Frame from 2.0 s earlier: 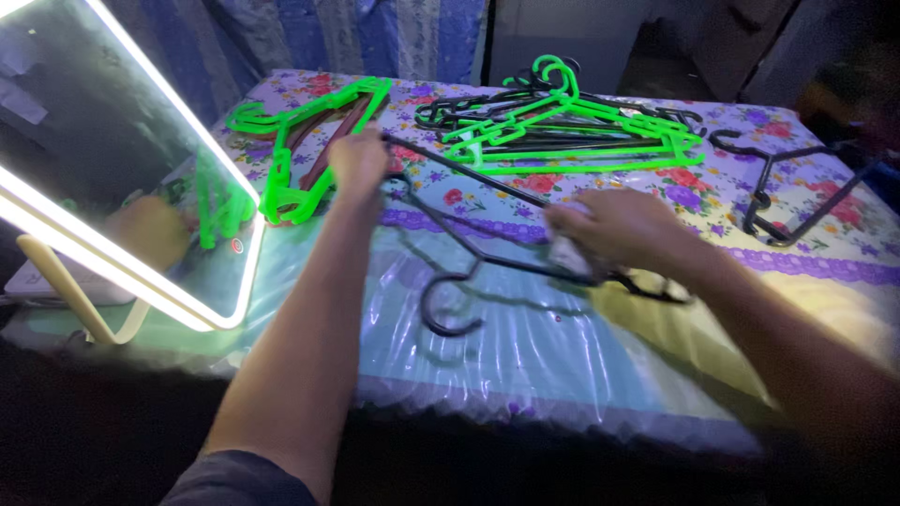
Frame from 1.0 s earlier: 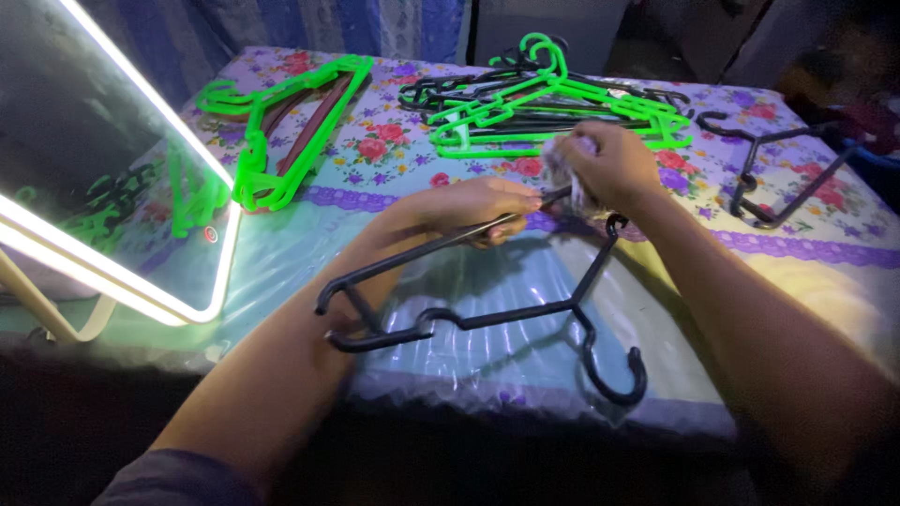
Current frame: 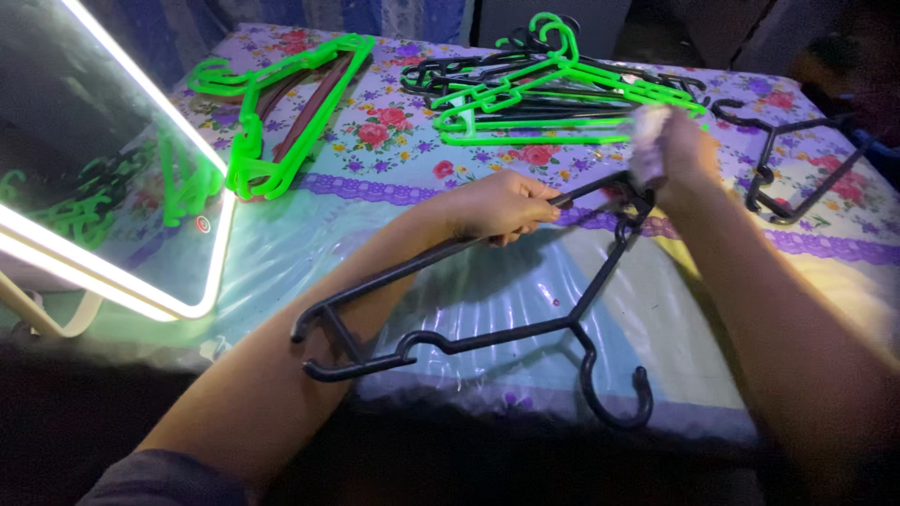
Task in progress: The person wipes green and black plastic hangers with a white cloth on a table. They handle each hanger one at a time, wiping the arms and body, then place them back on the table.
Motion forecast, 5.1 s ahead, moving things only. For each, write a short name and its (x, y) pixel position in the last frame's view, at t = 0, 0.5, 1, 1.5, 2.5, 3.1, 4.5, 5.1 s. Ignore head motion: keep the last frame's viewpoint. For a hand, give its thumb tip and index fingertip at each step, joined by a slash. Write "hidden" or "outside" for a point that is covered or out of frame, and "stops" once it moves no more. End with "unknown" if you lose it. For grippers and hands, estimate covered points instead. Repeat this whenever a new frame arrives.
black plastic hanger: (520, 288) (505, 288) (521, 275) (524, 280) (513, 276) (520, 284) (500, 211) (532, 230)
white cloth: (647, 145) (606, 180) (649, 133) (633, 159) (626, 181) (621, 189) (568, 220) (594, 186)
left hand: (556, 213)/(568, 214) (550, 204)/(565, 202) (553, 185)/(550, 196) (558, 193)/(569, 182) (554, 182)/(561, 180) (561, 192)/(571, 185) (484, 117)/(493, 120) (523, 138)/(537, 122)
right hand: (660, 94)/(630, 118) (587, 140)/(605, 161) (658, 90)/(630, 111) (629, 111)/(617, 125) (606, 124)/(612, 132) (597, 141)/(610, 156) (534, 175)/(532, 193) (572, 135)/(564, 152)

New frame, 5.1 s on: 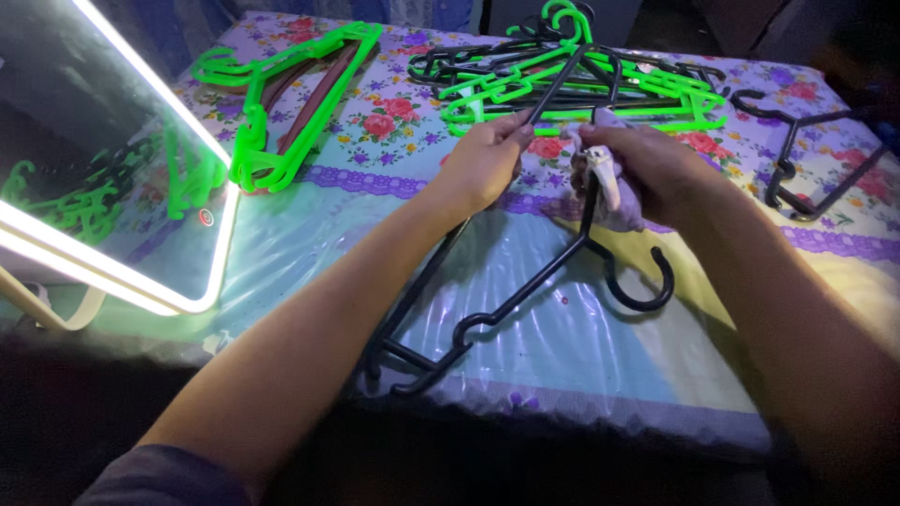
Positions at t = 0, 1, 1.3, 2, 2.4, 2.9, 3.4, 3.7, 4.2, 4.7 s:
black plastic hanger: (541, 225) (499, 164) (493, 159) (496, 160) (499, 151) (506, 145) (563, 206) (554, 199) (526, 202) (524, 187)
white cloth: (607, 180) (697, 97) (607, 172) (603, 174) (596, 181) (631, 172) (669, 148) (642, 117) (549, 154) (582, 160)
left hand: (534, 128)/(549, 112) (452, 70)/(460, 48) (449, 69)/(456, 55) (441, 56)/(455, 51) (439, 70)/(455, 68) (449, 43)/(465, 22) (533, 166)/(520, 100) (542, 166)/(541, 155) (517, 174)/(511, 166) (505, 166)/(497, 173)
right hand: (586, 126)/(577, 144) (745, 55)/(693, 67) (595, 103)/(596, 131) (598, 105)/(588, 131) (587, 122)/(594, 133) (612, 114)/(610, 127) (642, 99)/(627, 101) (686, 47)/(625, 81) (524, 184)/(553, 156) (553, 182)/(587, 164)

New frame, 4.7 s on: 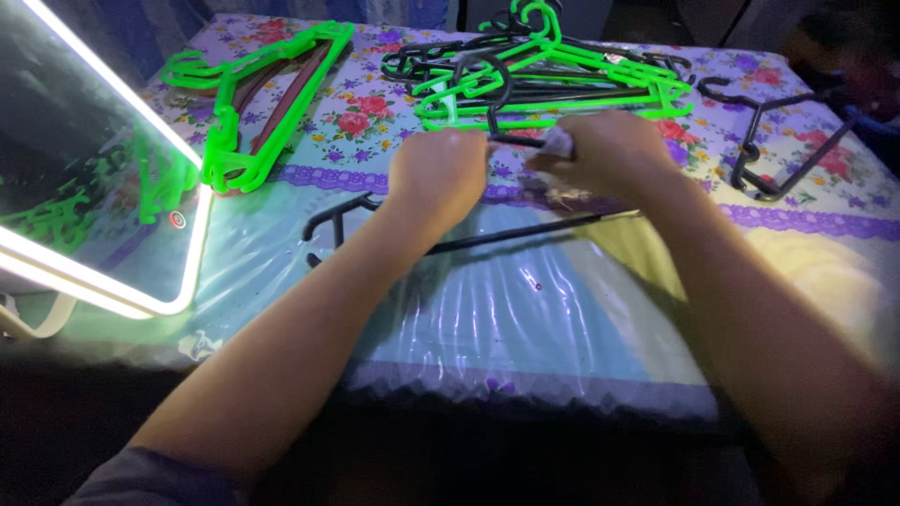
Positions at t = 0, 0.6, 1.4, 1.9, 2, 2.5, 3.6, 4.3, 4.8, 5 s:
black plastic hanger: (499, 180) (498, 181) (487, 152) (511, 180) (520, 188) (533, 168) (521, 162) (538, 167) stops
white cloth: (554, 152) (568, 177) (598, 153) (526, 131) (532, 150) (536, 134) (644, 86) (570, 145) (587, 153) (540, 154)
left hand: (480, 159)/(473, 167) (494, 148)/(467, 162) (505, 117)/(452, 143) (497, 134)/(484, 139) (503, 146)/(495, 145) (519, 139)/(509, 143) (510, 123)/(496, 135) (532, 139)/(523, 144) (518, 146)/(519, 137) (522, 150)/(516, 147)
right hand: (527, 174)/(560, 155) (547, 149)/(561, 167) (609, 82)/(609, 125) (525, 128)/(539, 126) (530, 113)/(546, 128) (561, 90)/(559, 110) (688, 44)/(653, 64) (569, 90)/(575, 114) (600, 89)/(603, 123) (555, 98)/(552, 115)

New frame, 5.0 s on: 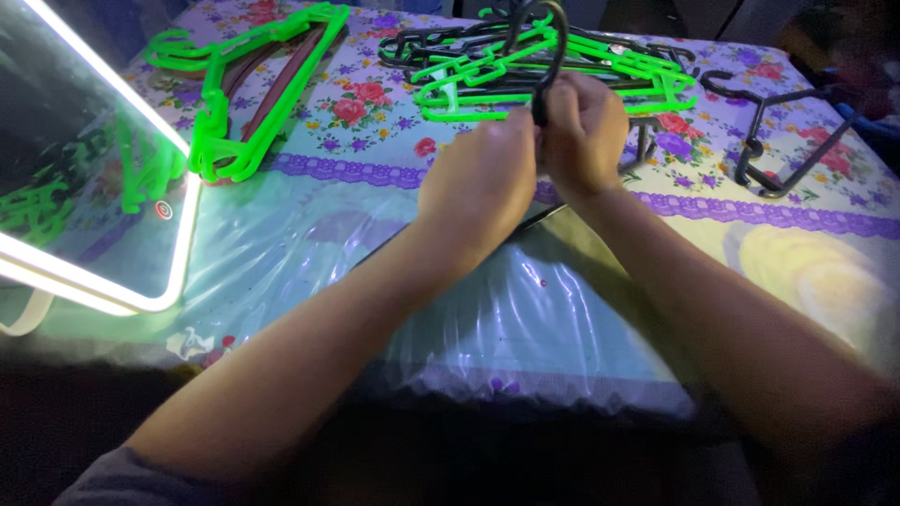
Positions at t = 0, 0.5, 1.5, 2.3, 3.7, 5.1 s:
black plastic hanger: (541, 162) (544, 167) (554, 162) (543, 118) (539, 102) (578, 63)
white cloth: (543, 148) (604, 154) (619, 131) (553, 178) (637, 156) (525, 200)
left hand: (526, 144)/(519, 140) (536, 138)/(521, 132) (523, 240)/(504, 121) (522, 195)/(489, 102) (496, 190)/(479, 80) (513, 163)/(495, 59)
right hand: (560, 90)/(556, 107) (623, 88)/(626, 120) (650, 69)/(636, 98) (550, 152)/(555, 149) (640, 105)/(640, 110) (502, 152)/(507, 147)

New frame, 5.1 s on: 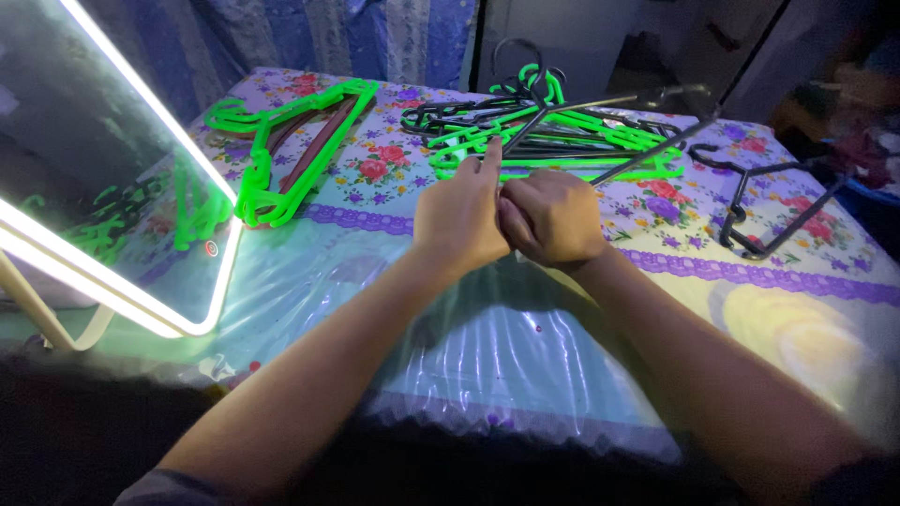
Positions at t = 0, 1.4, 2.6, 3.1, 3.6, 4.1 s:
black plastic hanger: (560, 141) (538, 189) (523, 243) (535, 250) (518, 240) (506, 233)
white cloth: (517, 250) (651, 176) (493, 166) (396, 140) (472, 203) (589, 229)
left hand: (508, 219)/(492, 136) (469, 275)/(476, 180) (455, 122)/(430, 102) (390, 145)/(404, 159) (376, 129)/(392, 155) (372, 131)/(388, 151)
right hand: (498, 210)/(503, 205) (736, 149)/(678, 144) (471, 139)/(476, 162) (405, 117)/(415, 135) (455, 157)/(475, 189) (586, 191)/(594, 210)

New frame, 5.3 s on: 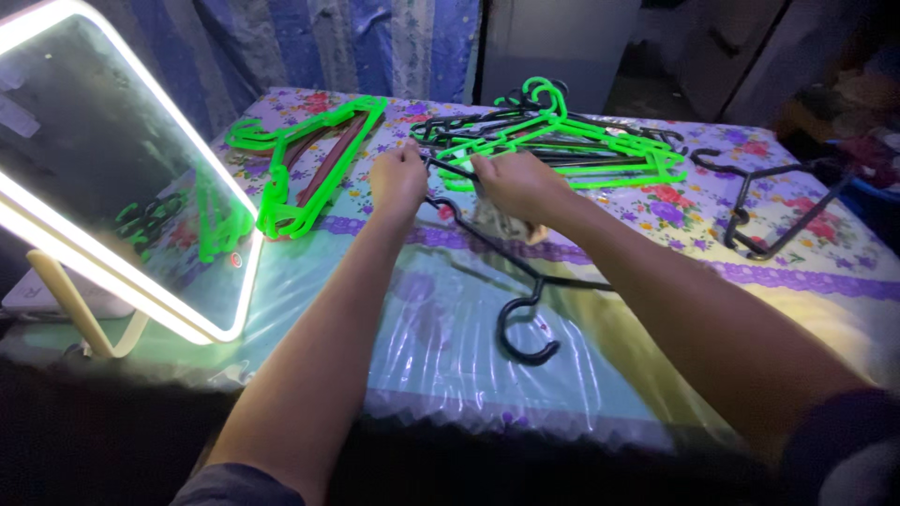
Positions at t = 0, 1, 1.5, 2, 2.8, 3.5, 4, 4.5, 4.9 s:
black plastic hanger: (546, 256) (529, 258) (514, 241) (516, 247) (573, 256) (569, 242) (555, 227) (562, 226) (533, 213)
white cloth: (503, 221) (623, 214) (651, 232) (643, 240) (674, 187) (624, 201) (594, 194) (587, 214) (628, 195)
left hand: (411, 139)/(420, 171) (518, 220)/(509, 216) (508, 194)/(493, 194) (509, 200)/(491, 202) (544, 215)/(545, 213) (541, 208)/(535, 217) (529, 186)/(534, 172) (540, 190)/(541, 198) (508, 181)/(505, 184)
right hand: (473, 157)/(488, 183) (611, 175)/(611, 191) (629, 173)/(638, 209) (622, 188)/(631, 207) (706, 140)/(675, 163) (671, 147)/(618, 176) (645, 150)/(605, 171) (607, 154)/(616, 183) (628, 153)/(645, 166)

